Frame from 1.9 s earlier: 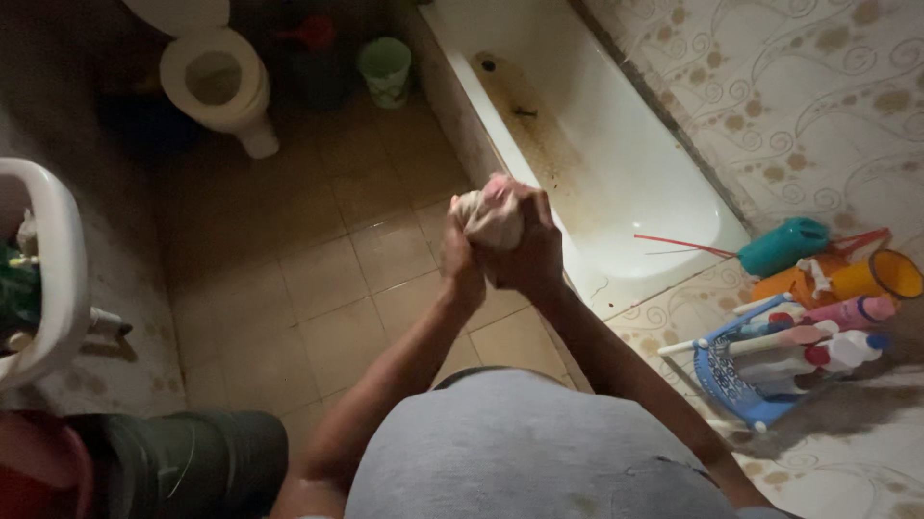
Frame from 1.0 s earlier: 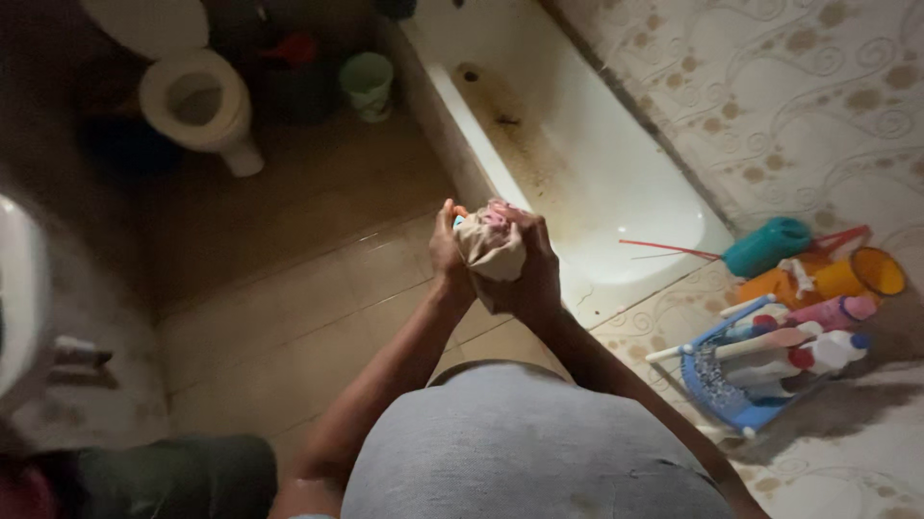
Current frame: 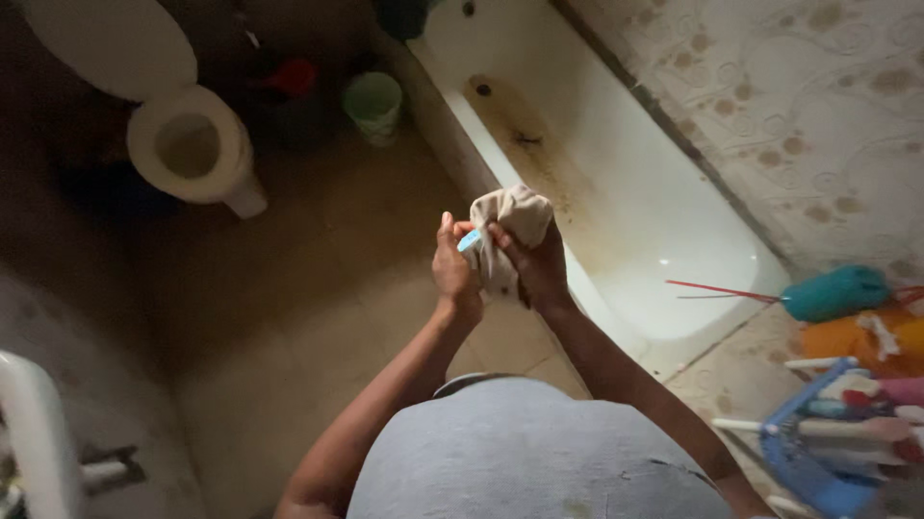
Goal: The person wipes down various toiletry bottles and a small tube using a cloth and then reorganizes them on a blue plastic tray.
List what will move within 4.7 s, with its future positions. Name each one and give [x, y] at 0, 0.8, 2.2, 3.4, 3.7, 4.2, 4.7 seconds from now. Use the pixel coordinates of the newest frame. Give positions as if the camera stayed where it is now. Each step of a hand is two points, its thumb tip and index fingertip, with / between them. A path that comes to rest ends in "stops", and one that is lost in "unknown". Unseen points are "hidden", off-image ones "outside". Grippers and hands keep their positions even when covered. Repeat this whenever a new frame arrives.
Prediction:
beige and pink cloth: [508, 228] [469, 173] [479, 155] [488, 150] [498, 118] [501, 126] [492, 142]
small flat white and blue toiletry container: [469, 244] [433, 189] [439, 157] [458, 151] hidden hidden hidden
left hand: [445, 216]/[476, 231] [400, 156]/[429, 180] [425, 134]/[452, 147] [444, 138]/[478, 140] [448, 121]/[474, 125] [458, 126]/[472, 137] [441, 120]/[464, 130]
right hand: [491, 228]/[515, 202] [458, 172]/[462, 154] [472, 158]/[477, 143] [468, 174]/[508, 123] [478, 122]/[510, 86] [484, 134]/[512, 101] [462, 183]/[515, 111]

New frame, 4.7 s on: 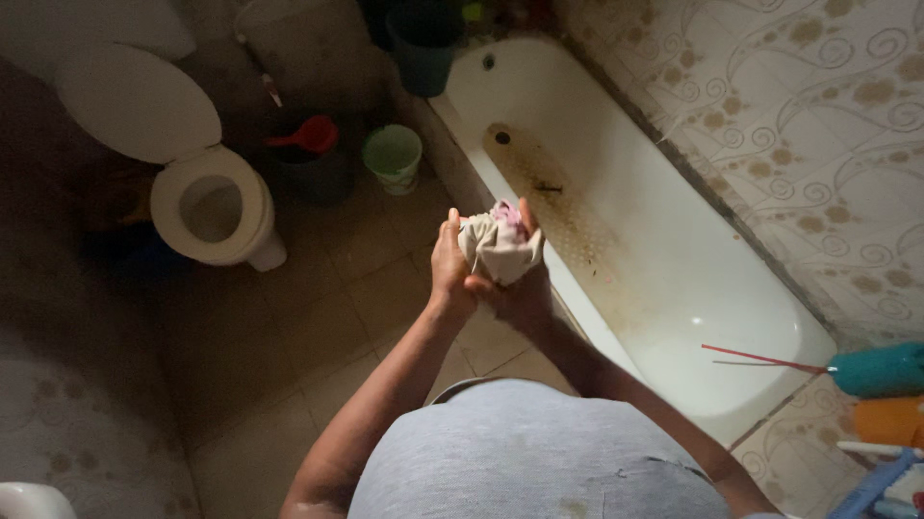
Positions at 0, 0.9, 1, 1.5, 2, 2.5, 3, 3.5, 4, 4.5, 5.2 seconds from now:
beige and pink cloth: [501, 242] [484, 238] [514, 199] [497, 195] [492, 204] [498, 256] [515, 262] [498, 253] [509, 251] [499, 227] [506, 227]
small flat white and blue toiletry container: hidden hidden [481, 255] [473, 239] [462, 238] [452, 236] [466, 250] [461, 242] [469, 247] [477, 258] [478, 272]
left hand: [450, 209]/[473, 214] [464, 203]/[483, 205] [474, 217]/[483, 208] [449, 218]/[467, 236] [437, 201]/[467, 196] [438, 195]/[454, 211] [451, 222]/[466, 229] [441, 219]/[475, 234] [445, 219]/[474, 225] [452, 227]/[471, 235] [446, 227]/[495, 223]
right hand: [472, 287]/[524, 209] [467, 255]/[486, 213] [487, 218]/[517, 176] [471, 201]/[501, 162] [469, 217]/[493, 181] [478, 278]/[500, 231] [478, 276]/[526, 228] [484, 270]/[505, 234] [493, 257]/[512, 213] [494, 229]/[495, 190] [483, 249]/[511, 200]

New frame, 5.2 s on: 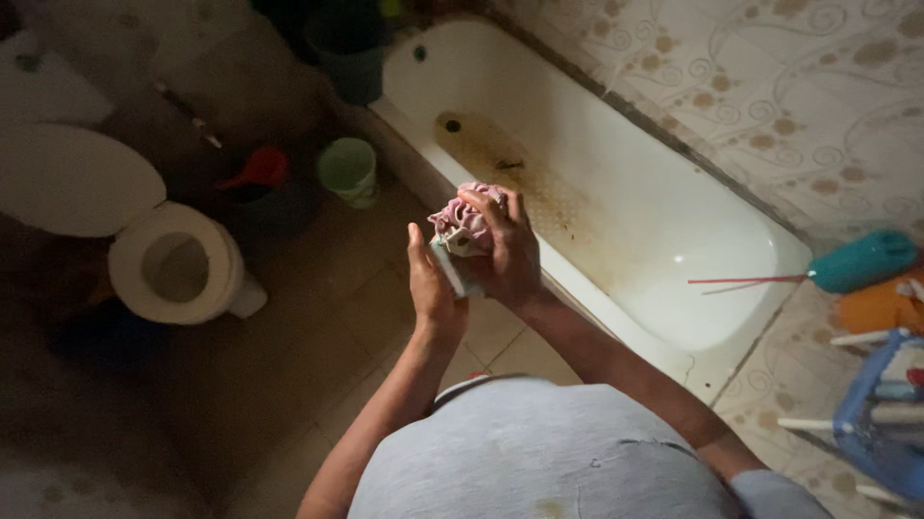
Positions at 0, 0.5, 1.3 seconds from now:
beige and pink cloth: [466, 219] [488, 227] [621, 277]
small flat white and blue toiletry container: [450, 268] [460, 267] [578, 259]
left hand: [409, 230]/[458, 216] [424, 225]/[451, 232] [572, 235]/[586, 248]
right hand: [448, 245]/[465, 191] [475, 233]/[479, 199] [612, 293]/[641, 253]

